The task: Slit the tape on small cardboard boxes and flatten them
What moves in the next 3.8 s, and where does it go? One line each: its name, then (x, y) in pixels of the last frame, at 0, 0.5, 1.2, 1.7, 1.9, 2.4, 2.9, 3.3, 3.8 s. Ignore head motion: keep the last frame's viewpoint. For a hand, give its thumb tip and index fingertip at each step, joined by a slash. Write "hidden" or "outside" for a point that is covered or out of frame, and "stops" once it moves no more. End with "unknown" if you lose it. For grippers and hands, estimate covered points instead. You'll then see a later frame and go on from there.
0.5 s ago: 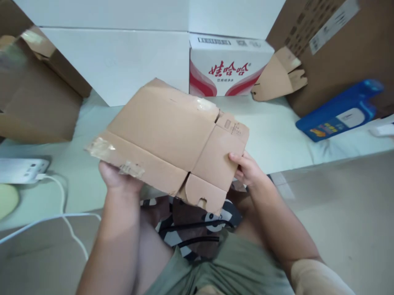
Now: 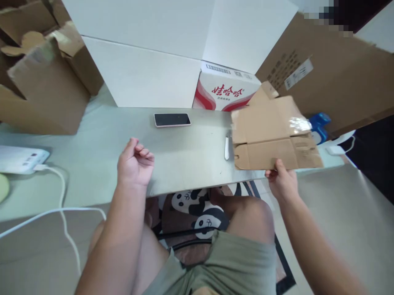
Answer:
small brown cardboard box: (274, 135) (267, 122) (260, 108) stops
small brown cardboard box: (42, 94) (42, 94) (42, 94) (42, 94) (42, 94) (42, 94) (42, 94) (36, 91) (161, 157)
left hand: (135, 137)/(135, 144) (134, 138)/(133, 150) (107, 151)/(95, 171) (67, 161)/(53, 184) (84, 154)/(72, 175) (93, 151)/(82, 169) (66, 153)/(54, 177) (22, 167)/(13, 198) outside/(14, 160)

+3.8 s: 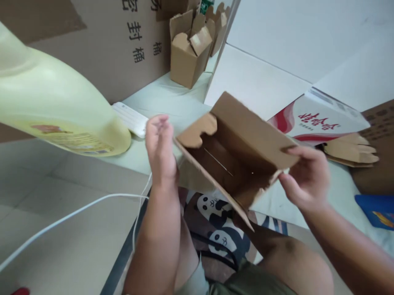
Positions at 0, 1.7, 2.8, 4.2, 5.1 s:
small brown cardboard box: (234, 160) (212, 153) (248, 152) stops
white utility knife: (292, 180) (292, 180) (292, 180) (343, 179) (321, 201)
left hand: (170, 122)/(171, 126) (241, 133)/(231, 139) (257, 160)/(249, 140) (270, 189)/(277, 185) (283, 189)/(277, 180)
right hand: (276, 172)/(281, 152) (310, 192)/(281, 173) (276, 193)/(280, 180) (322, 181)/(332, 174) (306, 193)/(306, 194)

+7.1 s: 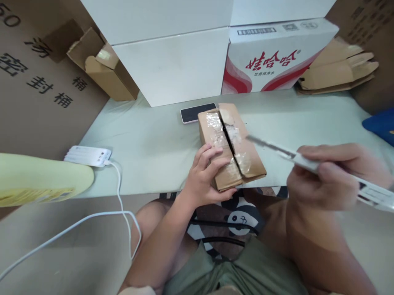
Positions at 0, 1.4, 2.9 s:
small brown cardboard box: (230, 146) (197, 130) (220, 132)
white utility knife: (323, 170) (262, 135) hidden
left hand: (235, 189)/(229, 162) (170, 149)/(153, 132) (187, 162)/(190, 153)
right hand: (311, 153)/(300, 154) (249, 148)/(253, 142) (261, 135)/(257, 143)

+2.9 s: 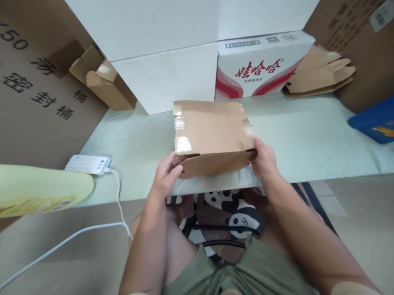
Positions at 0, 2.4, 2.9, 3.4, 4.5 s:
small brown cardboard box: (214, 137) (189, 146) (216, 130) (389, 71) (260, 65)
left hand: (184, 166)/(187, 157) (146, 147)/(159, 145) (169, 147)/(166, 149) (156, 141)/(158, 166) (103, 157)/(142, 144)
right hand: (252, 137)/(249, 145) (237, 149)/(237, 153) (261, 151)/(260, 158) (380, 112)/(380, 116) unknown

